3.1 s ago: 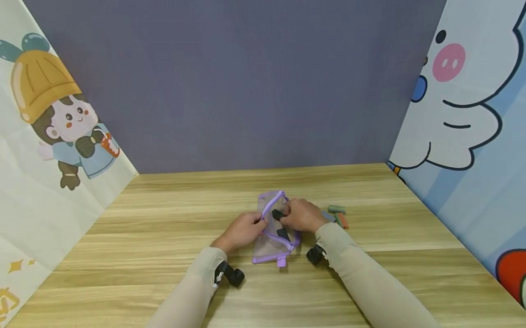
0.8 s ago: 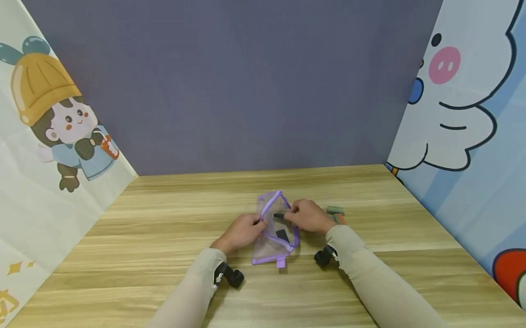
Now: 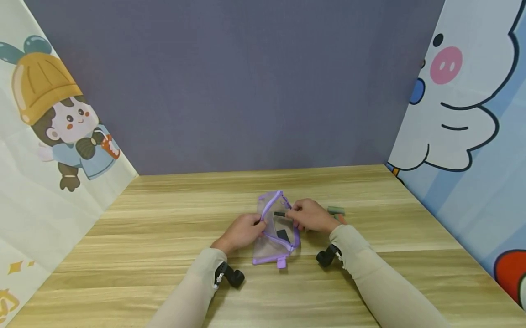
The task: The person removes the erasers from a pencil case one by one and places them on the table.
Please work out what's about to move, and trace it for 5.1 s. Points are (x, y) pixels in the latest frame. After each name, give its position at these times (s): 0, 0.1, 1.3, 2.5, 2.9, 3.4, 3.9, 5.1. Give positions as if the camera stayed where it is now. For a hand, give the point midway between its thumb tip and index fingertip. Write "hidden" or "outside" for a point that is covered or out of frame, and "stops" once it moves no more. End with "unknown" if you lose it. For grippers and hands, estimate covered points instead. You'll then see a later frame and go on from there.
black eraser: (280, 214) (280, 214) (285, 213) (287, 212) (289, 212) (294, 211) (300, 212) (314, 209)
right hand: (291, 218) (291, 218) (295, 218) (298, 217) (301, 216) (306, 216) (312, 215) (326, 210)

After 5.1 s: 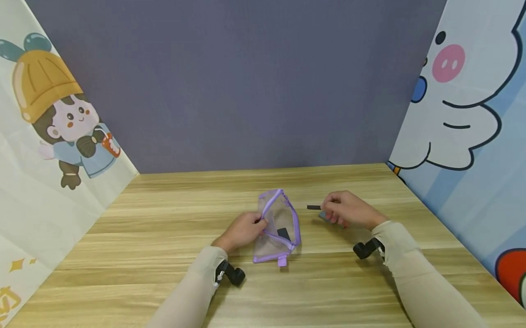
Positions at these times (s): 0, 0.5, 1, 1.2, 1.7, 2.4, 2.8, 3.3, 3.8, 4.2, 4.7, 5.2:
black eraser: (315, 208) (317, 208) (319, 209) (319, 212) (319, 216) (319, 223) (321, 225) (325, 226) (330, 231) stops
right hand: (326, 209) (329, 207) (331, 211) (331, 212) (330, 216) (329, 222) (329, 224) (334, 226) (333, 221) (331, 216) (328, 215) (327, 214)

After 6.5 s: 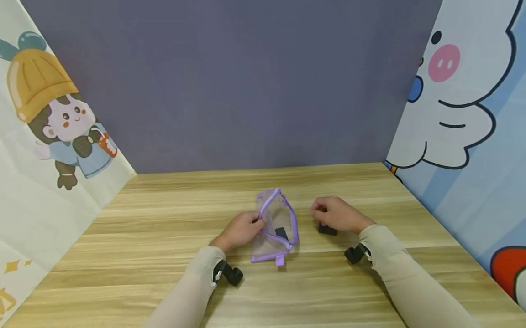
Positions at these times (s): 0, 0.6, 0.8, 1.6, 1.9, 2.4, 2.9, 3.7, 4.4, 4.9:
right hand: (315, 215) (309, 219) (307, 220) (294, 225) (291, 228) (287, 229) (284, 231) (282, 232) (282, 233) (285, 235)

